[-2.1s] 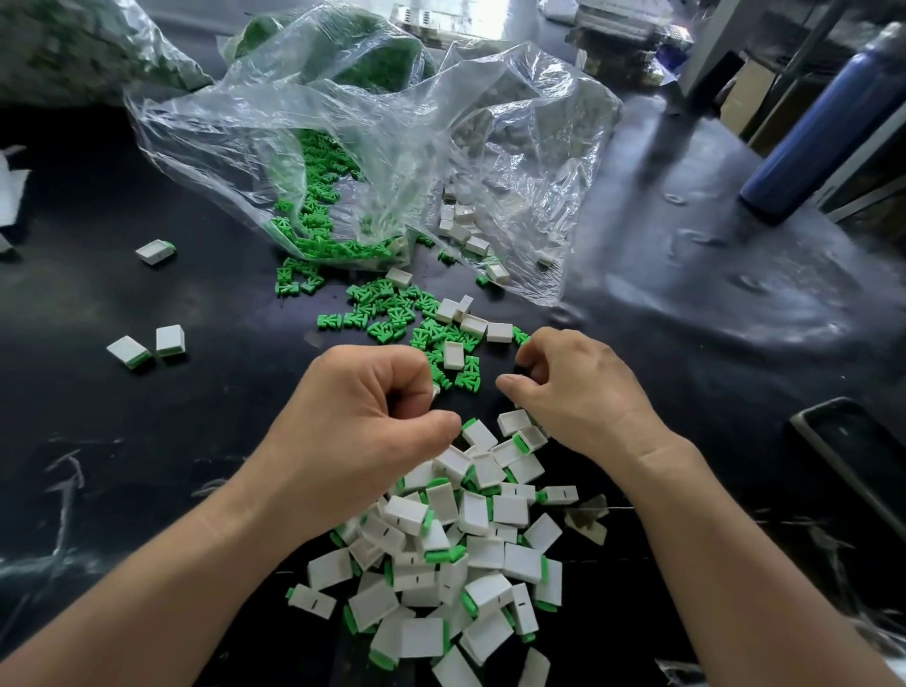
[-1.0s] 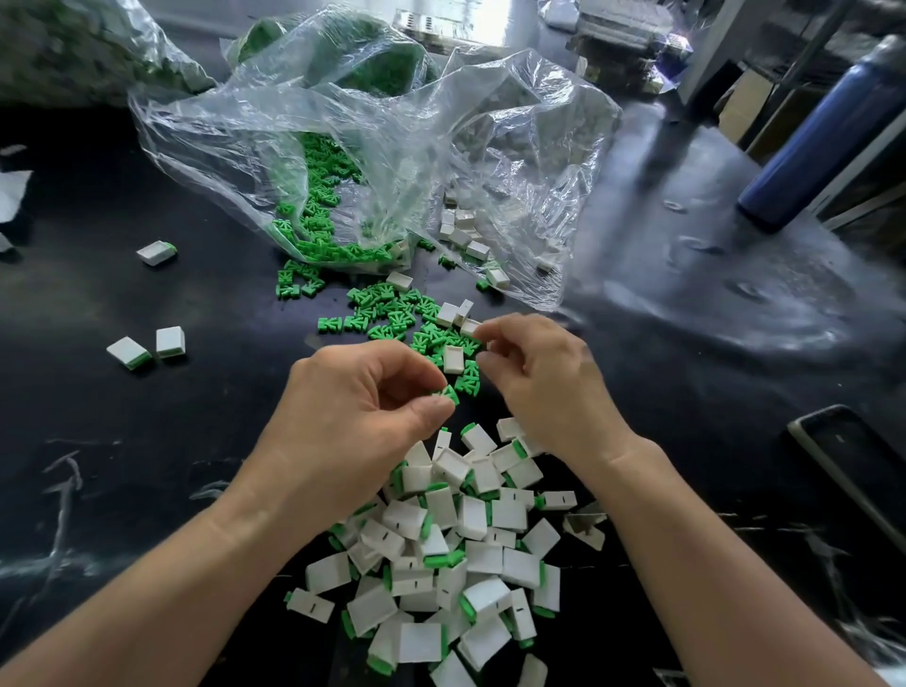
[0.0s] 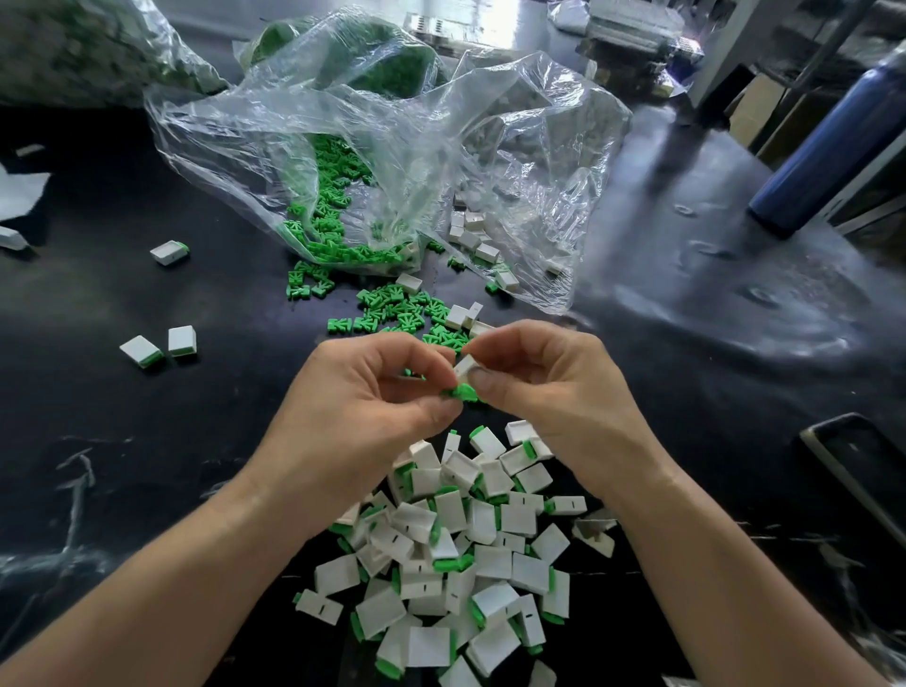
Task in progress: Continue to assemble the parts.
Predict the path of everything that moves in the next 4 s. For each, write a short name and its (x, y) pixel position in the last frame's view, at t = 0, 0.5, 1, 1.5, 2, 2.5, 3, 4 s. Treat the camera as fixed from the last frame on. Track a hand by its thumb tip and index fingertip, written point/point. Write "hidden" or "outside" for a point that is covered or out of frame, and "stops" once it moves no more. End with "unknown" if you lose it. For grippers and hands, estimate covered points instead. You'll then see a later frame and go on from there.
white plastic housing: (466, 368) (458, 372) (448, 377) (452, 380) (446, 391) hidden hidden hidden
green plastic insert: (464, 392) (455, 376) (474, 361) (468, 367) (463, 386) (463, 386) (463, 377) hidden
left hand: (462, 411)/(470, 388) (473, 405)/(462, 384) (480, 397)/(478, 351) (477, 403)/(474, 358) (462, 406)/(468, 390) (479, 410)/(490, 362) (489, 402)/(475, 375) (485, 409)/(495, 372)
right hand: (452, 378)/(455, 356) (442, 389)/(453, 376) (467, 367)/(479, 351) (461, 368)/(471, 359) (461, 393)/(458, 396) (465, 385)/(451, 377) (459, 359)/(453, 365) (428, 354)/(421, 399)

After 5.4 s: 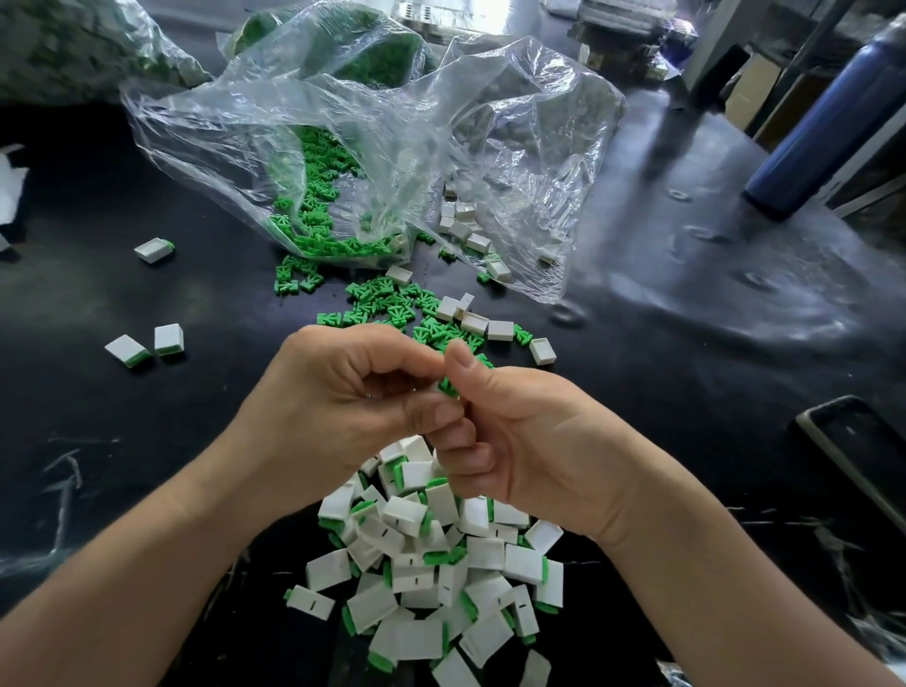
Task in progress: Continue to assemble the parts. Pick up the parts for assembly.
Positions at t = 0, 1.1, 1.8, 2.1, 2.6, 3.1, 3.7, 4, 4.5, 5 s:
white plastic housing: hidden (446, 393) hidden hidden hidden (441, 378) (439, 472) stops
green plastic insert: (447, 385) (443, 379) hidden hidden hidden (450, 359) hidden hidden hidden hidden
white plastic housing: (542, 351) (542, 351) (542, 351) (542, 351) (542, 351) (543, 351) (544, 350) (462, 371) (439, 367) (443, 378)
green plastic insert: hidden hidden hidden hidden hidden (474, 387) (474, 387) (470, 386) (466, 385) (478, 359)
left hand: (483, 428)/(479, 367) (444, 401)/(475, 370) (450, 401)/(481, 390) (445, 402)/(478, 391) (444, 398)/(481, 389) (475, 416)/(473, 359) (472, 395)/(486, 394) (481, 411)/(475, 332) (455, 384)/(465, 366) (457, 395)/(471, 378)
right hand: (447, 345)/(435, 406) (450, 360)/(424, 406) (423, 365)/(429, 417) (421, 366)/(424, 420) (422, 360)/(407, 411) (491, 310)/(481, 358) (531, 353)/(531, 328) (463, 371)/(443, 372) (461, 368)/(451, 355) (469, 365)/(483, 366)

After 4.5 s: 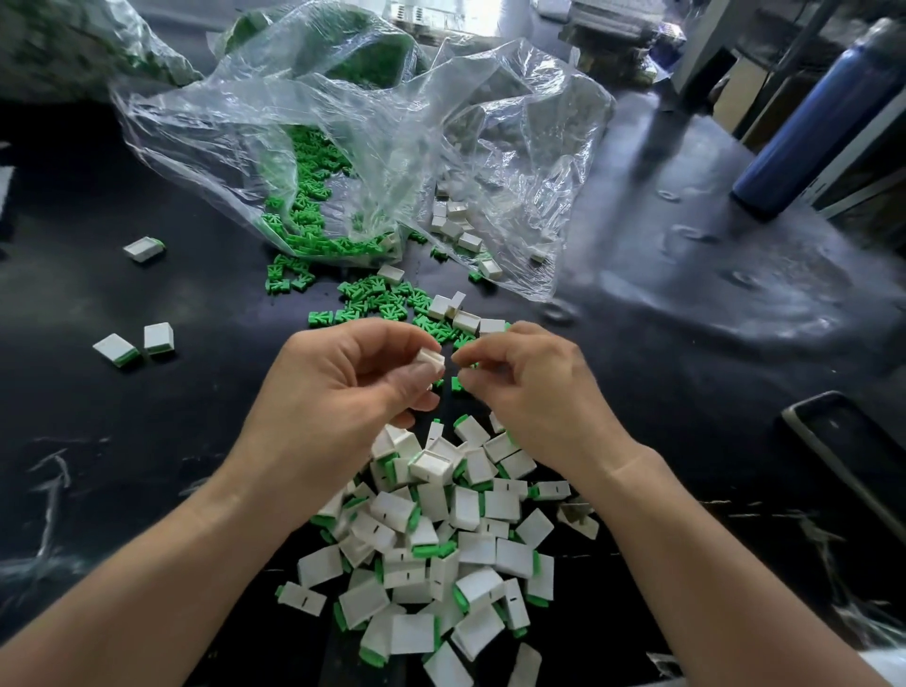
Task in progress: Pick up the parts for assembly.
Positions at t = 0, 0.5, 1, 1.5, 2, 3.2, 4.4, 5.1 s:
white plastic housing: (429, 363) (434, 374) (430, 370) (424, 370) (424, 391) (421, 365) (440, 389) (439, 395)
green plastic insert: (457, 382) (469, 356) (448, 353) (447, 366) (443, 391) (442, 359) (438, 372) (451, 373)
left hand: (445, 379)/(456, 362) (448, 392)/(462, 374) (457, 386)/(469, 346) (453, 384)/(461, 344) (448, 403)/(456, 395) (449, 391)/(457, 353) (463, 398)/(466, 377) (446, 382)/(463, 368)
right hand: (453, 366)/(443, 353) (460, 363)/(474, 363) (443, 362)/(442, 345) (440, 373)/(434, 359) (435, 394)/(430, 388) (425, 359)/(446, 398) (428, 334)/(413, 419) (448, 334)/(403, 436)

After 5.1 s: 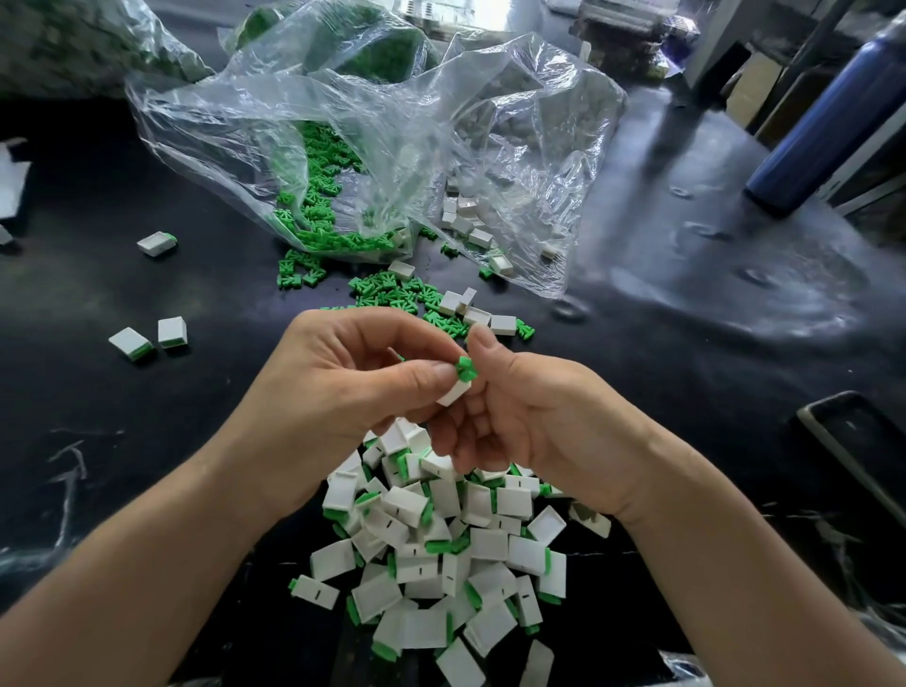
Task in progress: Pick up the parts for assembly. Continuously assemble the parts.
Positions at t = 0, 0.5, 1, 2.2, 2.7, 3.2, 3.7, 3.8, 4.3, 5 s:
white plastic housing: (453, 391) (454, 387) hidden hidden (452, 368) (411, 479) stops
green plastic insert: (466, 368) (456, 372) hidden hidden (456, 350) (431, 489) stops
white plastic housing: (503, 324) (503, 324) (503, 324) (503, 324) (503, 324) (503, 324) (503, 324) (503, 324) (499, 325) (472, 339)
green plastic insert: hidden hidden hidden hidden hidden (485, 359) (480, 357) (482, 358) (508, 350) (513, 348)
white housing with green cap: hidden hidden hidden hidden hidden hidden (426, 387) (426, 387) (425, 400) (423, 419)
left hand: (462, 377)/(479, 364) (474, 389)/(489, 358) (456, 379)/(476, 350) (453, 399)/(477, 375) (476, 385)/(480, 352) (472, 363)/(468, 397) (414, 348)/(415, 357) (424, 360)/(425, 361) (454, 397)/(434, 416) (441, 376)/(439, 391)
right hand: (463, 329)/(417, 431) (457, 344)/(427, 421) (449, 350)/(434, 409) (427, 349)/(440, 405) (488, 304)/(462, 384) (524, 328)/(522, 300) (470, 358)/(469, 336) (472, 359)/(467, 339) (512, 343)/(492, 331) (508, 350)/(489, 345)

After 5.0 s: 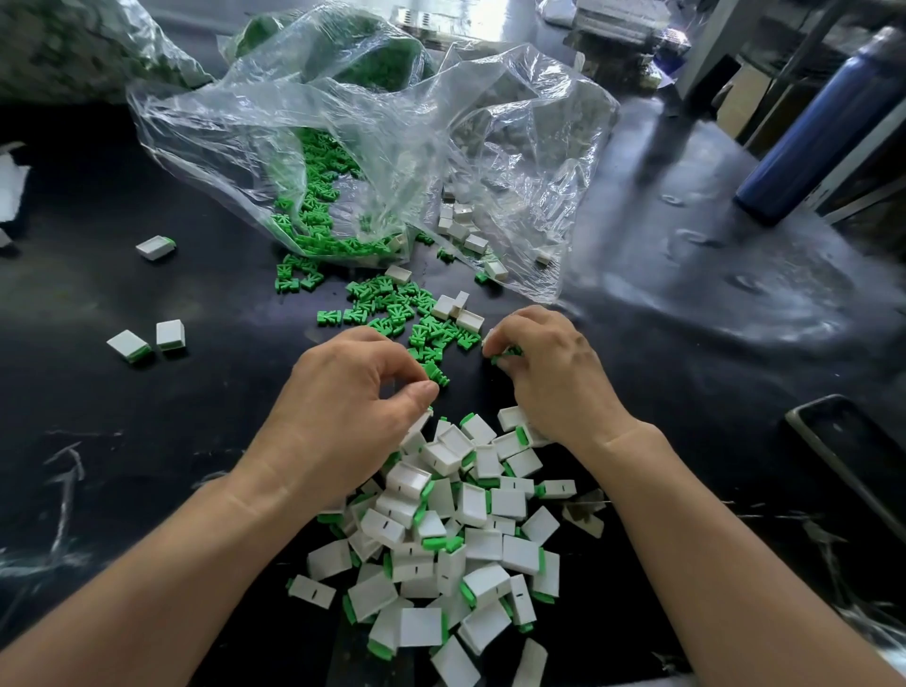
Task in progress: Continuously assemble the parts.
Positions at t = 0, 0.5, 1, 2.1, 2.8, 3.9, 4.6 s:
white plastic housing: (465, 342) (439, 355) (428, 358) (422, 342) (431, 361) (435, 399) (430, 359)
green plastic insert: (507, 351) (499, 347) (484, 338) (463, 341) (455, 363) (449, 398) (464, 353)
left hand: (437, 379)/(435, 394) (430, 360)/(450, 307) (434, 374)/(453, 333) (426, 354)/(431, 331) (450, 375)/(451, 364) (436, 413)/(442, 413) (453, 385)/(452, 366)
right hand: (503, 354)/(484, 349) (455, 379)/(435, 372) (471, 346)/(463, 313) (452, 350)/(461, 331) (444, 366)/(446, 352) (471, 393)/(457, 391) (446, 368)/(452, 352)

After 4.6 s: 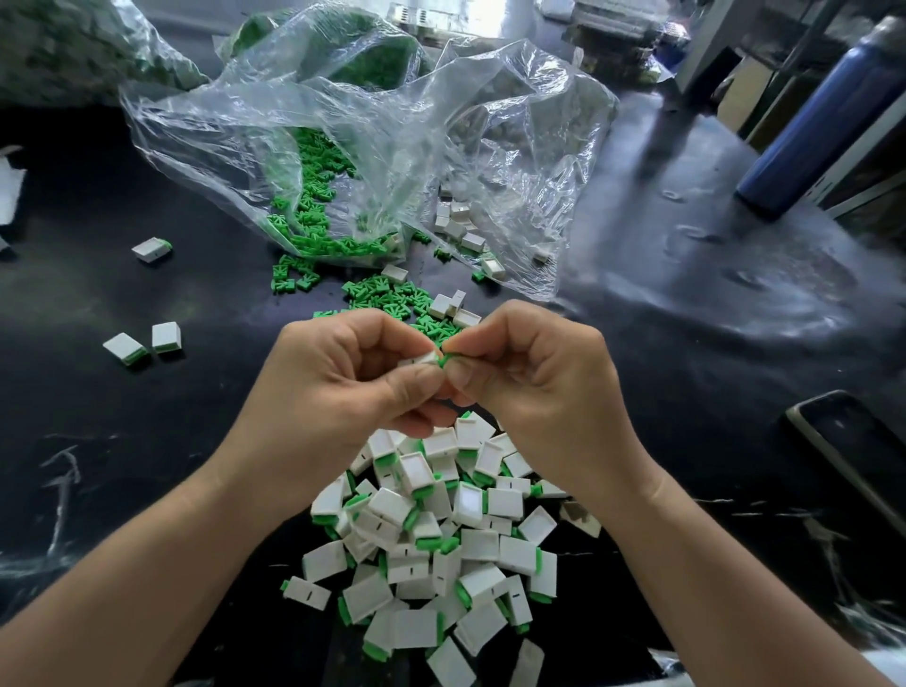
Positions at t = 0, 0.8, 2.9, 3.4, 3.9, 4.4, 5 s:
white plastic housing: (422, 360) (437, 370) hidden (443, 359) (440, 380) hidden hidden
left hand: (446, 385)/(445, 367) (475, 409)/(465, 355) unknown
right hand: (439, 369)/(444, 352) (459, 323)/(400, 422) (412, 327)/(395, 432) (459, 327)/(433, 376) (422, 358)/(421, 392) (439, 382)/(418, 407) (418, 370)/(409, 406)

